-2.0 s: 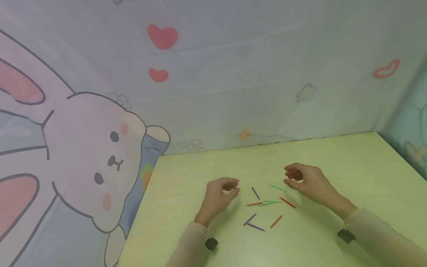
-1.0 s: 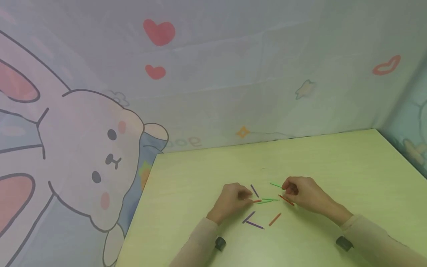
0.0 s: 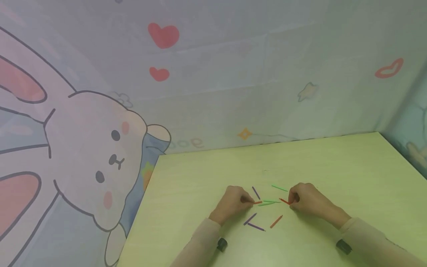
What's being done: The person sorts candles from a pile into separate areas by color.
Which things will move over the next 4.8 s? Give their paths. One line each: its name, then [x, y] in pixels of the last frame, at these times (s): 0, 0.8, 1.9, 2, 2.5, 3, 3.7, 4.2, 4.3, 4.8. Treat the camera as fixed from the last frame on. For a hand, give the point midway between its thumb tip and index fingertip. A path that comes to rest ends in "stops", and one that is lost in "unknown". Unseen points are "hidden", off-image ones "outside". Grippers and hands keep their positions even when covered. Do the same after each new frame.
red candle: [256, 202] [252, 193] [199, 173] [198, 174] [194, 182] stops
left hand: [249, 199] [246, 191] [197, 172] [196, 174] [192, 180] [191, 181] [191, 181] [191, 181] [191, 182] [194, 173]

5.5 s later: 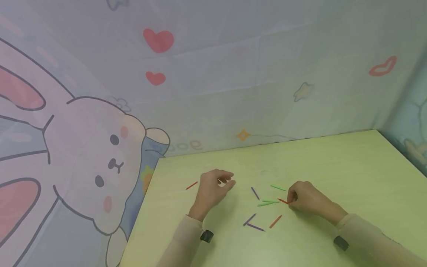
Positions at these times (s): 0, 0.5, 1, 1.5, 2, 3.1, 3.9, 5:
red candle: [284, 202] [284, 201] [284, 202] [284, 201] [284, 202] [268, 169] [220, 163] [205, 177]
left hand: [231, 176] [270, 211] [272, 220] [269, 217] stops
right hand: [284, 201] [284, 201] [285, 200] [284, 201] [284, 201] [267, 170] [222, 163] [205, 173]

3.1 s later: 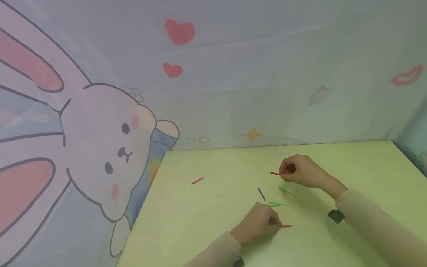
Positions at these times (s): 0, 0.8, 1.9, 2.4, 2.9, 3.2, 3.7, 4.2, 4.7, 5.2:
red candle: [278, 174] [229, 163] [211, 175] [208, 181] [204, 185] stops
right hand: [276, 175] [230, 162] [212, 171] [209, 177] [205, 180] [204, 182] [203, 181] [205, 179] [215, 170] [241, 163]

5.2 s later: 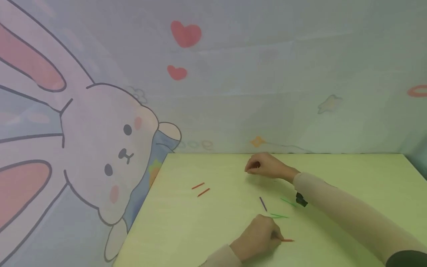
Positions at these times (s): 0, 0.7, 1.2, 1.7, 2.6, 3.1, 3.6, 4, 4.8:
red candle: [286, 240] [287, 241] [287, 241] [286, 241] [286, 239] [248, 193] [213, 176] [204, 182] [202, 187]
left hand: [275, 232] [275, 233] [275, 233] [276, 233] [276, 230] [242, 191] [210, 176] [202, 181] [200, 186]
right hand: [243, 170] [271, 179] [262, 195] [260, 201] [265, 201] stops

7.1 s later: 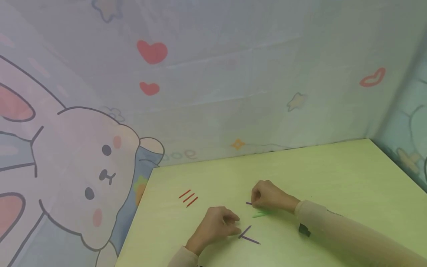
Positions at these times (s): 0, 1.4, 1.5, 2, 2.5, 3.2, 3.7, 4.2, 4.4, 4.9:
purple candle: [251, 203] [251, 203] [251, 203] [251, 202] [253, 177] stops
right hand: [251, 201] [251, 200] [251, 200] [251, 198] [251, 176] [251, 171] [251, 172] [251, 173] stops

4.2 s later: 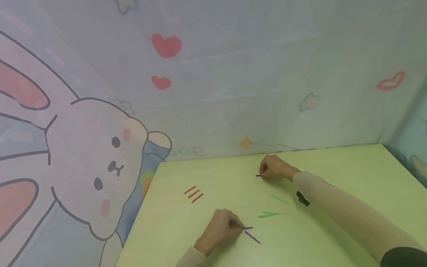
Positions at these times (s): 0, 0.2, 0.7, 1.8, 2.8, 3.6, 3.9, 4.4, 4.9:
purple candle: [246, 228] [246, 228] [246, 228] [246, 229] [246, 229] [243, 199] [246, 186] [255, 177] [258, 177]
left hand: [238, 222] [238, 223] [238, 222] [239, 224] [239, 223] [238, 196] [242, 183] [251, 175] [253, 175]
right hand: [257, 173] [256, 172] [255, 171] [252, 234] [256, 233] stops

